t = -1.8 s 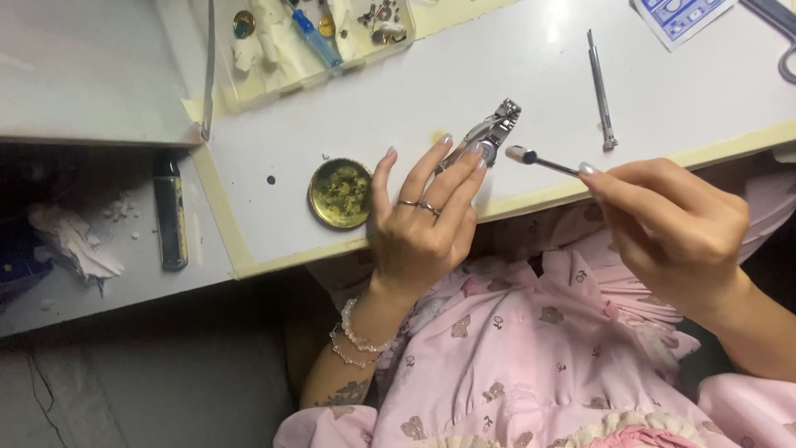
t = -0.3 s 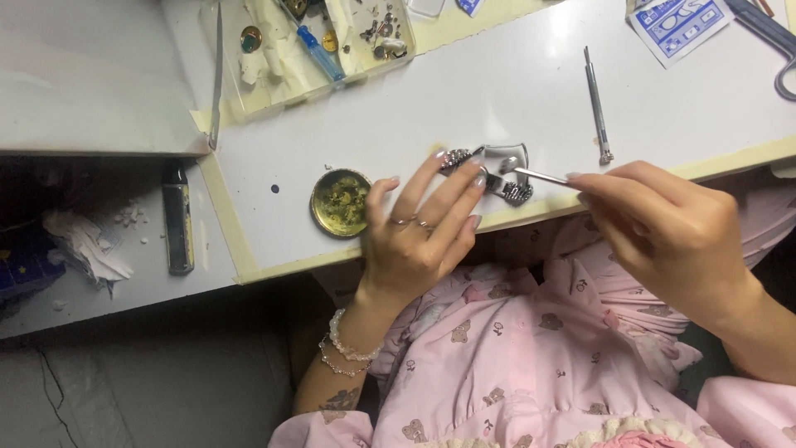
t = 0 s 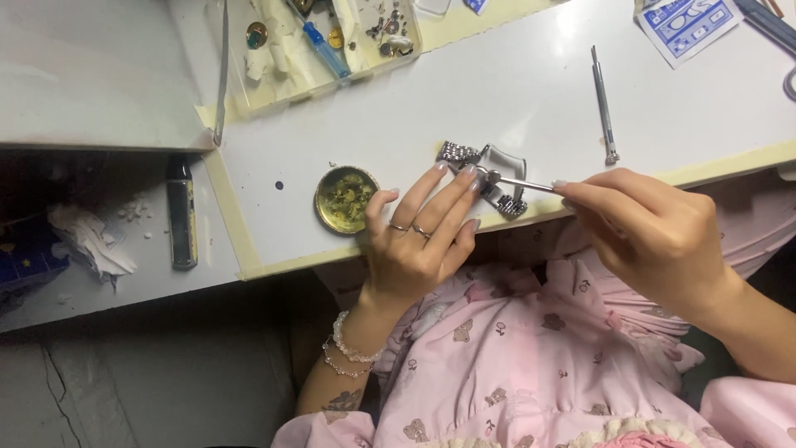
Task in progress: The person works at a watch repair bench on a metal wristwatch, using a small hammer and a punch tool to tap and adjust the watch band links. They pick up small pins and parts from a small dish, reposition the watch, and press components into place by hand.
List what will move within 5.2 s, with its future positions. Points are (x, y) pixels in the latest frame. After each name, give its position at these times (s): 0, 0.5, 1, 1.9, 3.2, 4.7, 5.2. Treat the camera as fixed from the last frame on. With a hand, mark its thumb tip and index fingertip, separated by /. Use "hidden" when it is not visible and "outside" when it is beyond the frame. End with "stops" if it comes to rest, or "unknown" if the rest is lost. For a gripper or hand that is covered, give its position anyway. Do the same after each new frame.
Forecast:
silver metal wristwatch: (485, 177) (481, 175) (479, 177) (485, 177) (482, 149) (488, 153) (483, 157)
small hammer with white tip: (539, 187) (601, 210) (583, 190) (590, 196) (556, 183) (569, 187) (547, 194)
round steel watch case back: (479, 178) (478, 175) (477, 179) (483, 177) (482, 153) (487, 157) (482, 162)
left hand: (470, 210)/(477, 186) (472, 210)/(477, 186) (471, 211)/(475, 186) (489, 208)/(472, 172) (476, 188)/(476, 139) (488, 197)/(477, 154) (483, 186)/(478, 155)
right hand: (586, 207)/(566, 188) (616, 217)/(597, 200) (619, 204)/(605, 193) (621, 216)/(611, 200) (585, 204)/(576, 188) (597, 204)/(588, 194) (582, 218)/(569, 197)

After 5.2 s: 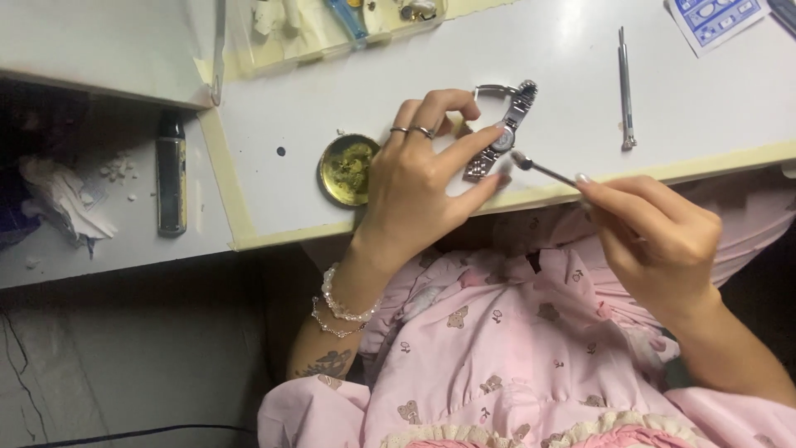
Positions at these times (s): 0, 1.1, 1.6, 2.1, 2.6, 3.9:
silver metal wristwatch: (502, 134) (499, 139) (494, 156) stops
small hammer with white tip: (562, 179) (613, 178) (599, 205) (589, 220) (613, 204) (594, 212)
round steel watch case back: (502, 139) (500, 144) (480, 167) (530, 254) (534, 269) (531, 282)
left hand: (501, 165)/(499, 132) (491, 141)/(492, 125) (478, 162)/(470, 135) (514, 258)/(502, 218) (520, 283)/(523, 251) (533, 301)/(530, 259)
right hand: (595, 207)/(585, 184) (625, 202)/(629, 179) (603, 225)/(612, 200) (549, 260)/(552, 246) (551, 263)/(554, 263) (546, 274)/(544, 274)

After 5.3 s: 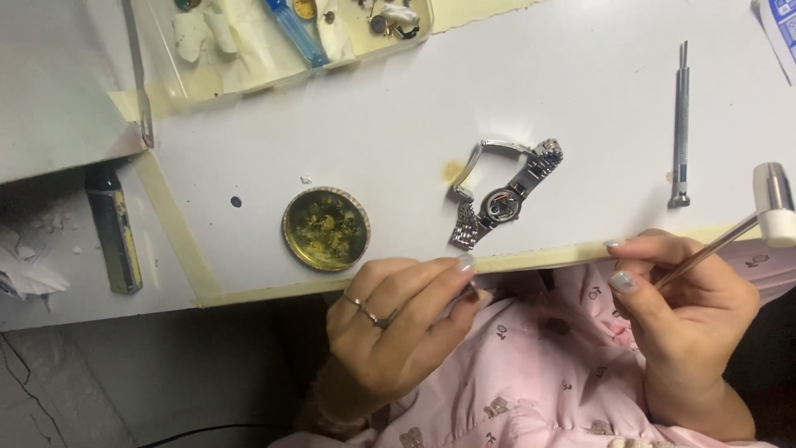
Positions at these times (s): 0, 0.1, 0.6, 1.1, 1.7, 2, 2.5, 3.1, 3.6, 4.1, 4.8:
silver metal wristwatch: (501, 203) (501, 203) (501, 203) (501, 203) (501, 203) (501, 203) (514, 196) (508, 184) (509, 181) (506, 194) (502, 196)
small hammer with white tip: (709, 250) (702, 249) (694, 253) (681, 250) (667, 258) (653, 272) (633, 265) (572, 245) (576, 249) (571, 245) (555, 238)
round steel watch case back: (470, 287) (488, 287) (505, 299) (526, 228) (531, 218) (533, 222) (521, 213) (503, 203) (500, 203) (495, 217) (490, 218)
left hand: (479, 288)/(466, 274) (492, 293)/(482, 279) (506, 324)/(505, 287) (511, 220)/(514, 213) (519, 204)/(523, 196) (515, 213)/(539, 188) (514, 246)/(518, 214) (502, 243)/(501, 208) (496, 251)/(498, 206) (495, 268)/(484, 235) (495, 282)/(487, 232)
right hand: (612, 277)/(622, 246) (611, 275)/(622, 242) (607, 276)/(619, 244) (597, 274)/(611, 238) (590, 280)/(599, 246) (591, 280)/(595, 243) (603, 292)/(587, 236) (609, 274)/(604, 249) (609, 270)/(602, 264) (610, 266)/(598, 256) (594, 265)/(581, 250)

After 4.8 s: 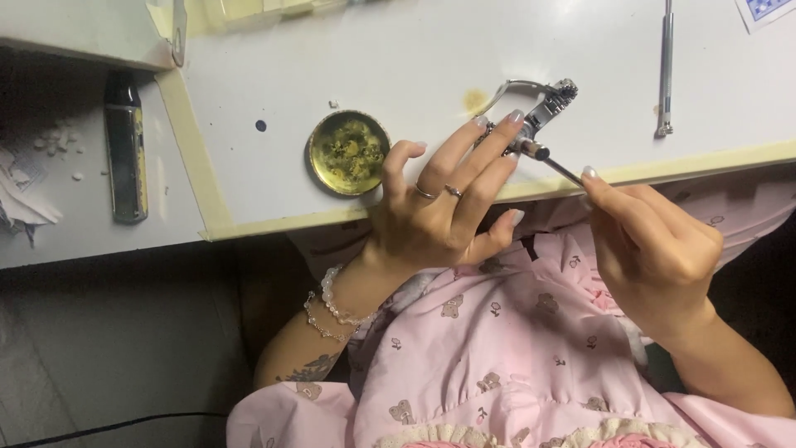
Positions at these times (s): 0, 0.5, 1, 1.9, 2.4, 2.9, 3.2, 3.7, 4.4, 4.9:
silver metal wristwatch: (522, 131) (519, 129) (510, 129) (506, 133) stops
small hammer with white tip: (567, 174) (577, 165) (591, 168) (572, 122) (608, 132) (599, 143) (572, 171) (590, 159) (591, 157) (575, 164)
round steel watch case back: (517, 137) (517, 131) (506, 132) stops
left hand: (519, 200)/(513, 152) (517, 198)/(518, 142) (520, 200)/(520, 140) (525, 201)/(510, 146) (522, 196)/(508, 144) (522, 191)/(501, 140) stops
right hand: (601, 200)/(592, 179) (605, 197)/(602, 172) (615, 200)/(615, 171) (573, 151)/(556, 102) (597, 160)/(599, 115) (589, 177)/(588, 126) (577, 196)/(569, 151) (617, 177)/(599, 150) (614, 169)/(605, 161) (606, 181)/(593, 164)

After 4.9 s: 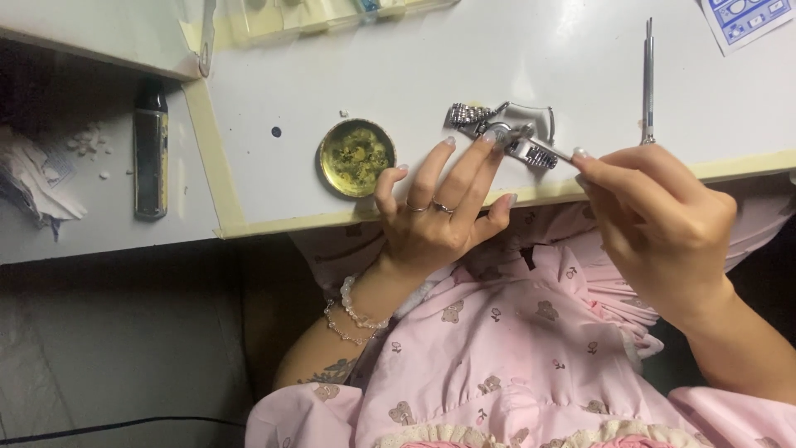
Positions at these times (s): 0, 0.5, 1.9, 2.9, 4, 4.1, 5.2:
silver metal wristwatch: (500, 136) (506, 137) (517, 200) (560, 321) (583, 354) (582, 355) (590, 370)
small hammer with white tip: (562, 156) (622, 142) (625, 123) (633, 143) stops
round steel watch case back: (499, 134) (505, 137) (512, 203) (553, 318) (575, 352) (574, 353) (581, 369)
left hand: (510, 184)/(495, 144) (516, 184)/(497, 145) (508, 198)/(514, 198) (558, 331)/(556, 312) (561, 366)/(572, 344) (560, 366)/(572, 344) (565, 380)/(575, 360)
right hand: (592, 178)/(579, 161) (626, 174)/(631, 147) (625, 138)/(620, 126) (553, 319)/(565, 298) (572, 346)/(576, 341) (571, 342)/(575, 342) (585, 355)/(587, 359)

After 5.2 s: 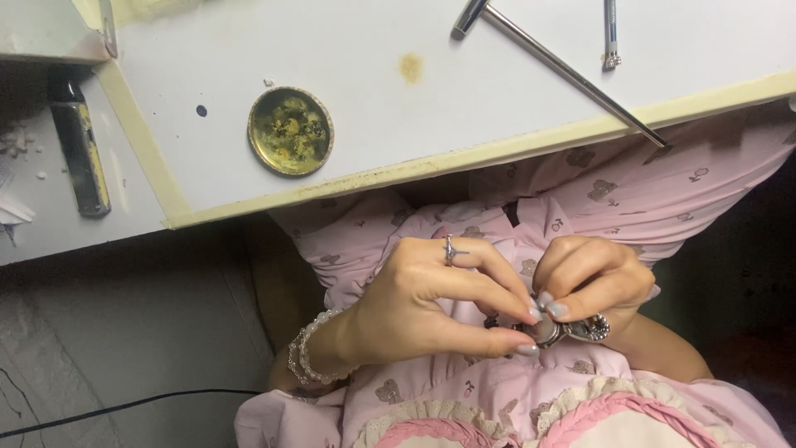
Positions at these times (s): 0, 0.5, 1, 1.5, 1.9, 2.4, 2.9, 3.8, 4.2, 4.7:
silver metal wristwatch: (552, 330) (552, 322) (561, 329) (552, 326) (549, 326) (551, 326) (557, 334) (553, 345) (552, 354) (553, 346)
round steel watch case back: (542, 330) (542, 320) (552, 329) (542, 328) (538, 326) (541, 326) (549, 336) (550, 346) (547, 355) (549, 345)
left hand: (520, 345)/(526, 324) (517, 335)/(525, 316) (528, 343)/(540, 334) (520, 345)/(517, 327) (512, 342)/(512, 321) (515, 341)/(519, 323) (527, 355)/(529, 342) (525, 375)/(532, 357) (539, 379)/(535, 356) (531, 374)/(534, 345)
right hand: (553, 312)/(555, 316) (546, 303)/(552, 308) (562, 312)/(563, 317) (550, 307)/(553, 316) (542, 306)/(546, 312) (549, 311)/(552, 312) (553, 316)/(556, 321) (559, 320)/(560, 329) (559, 333)/(559, 341) (569, 328)/(567, 337)

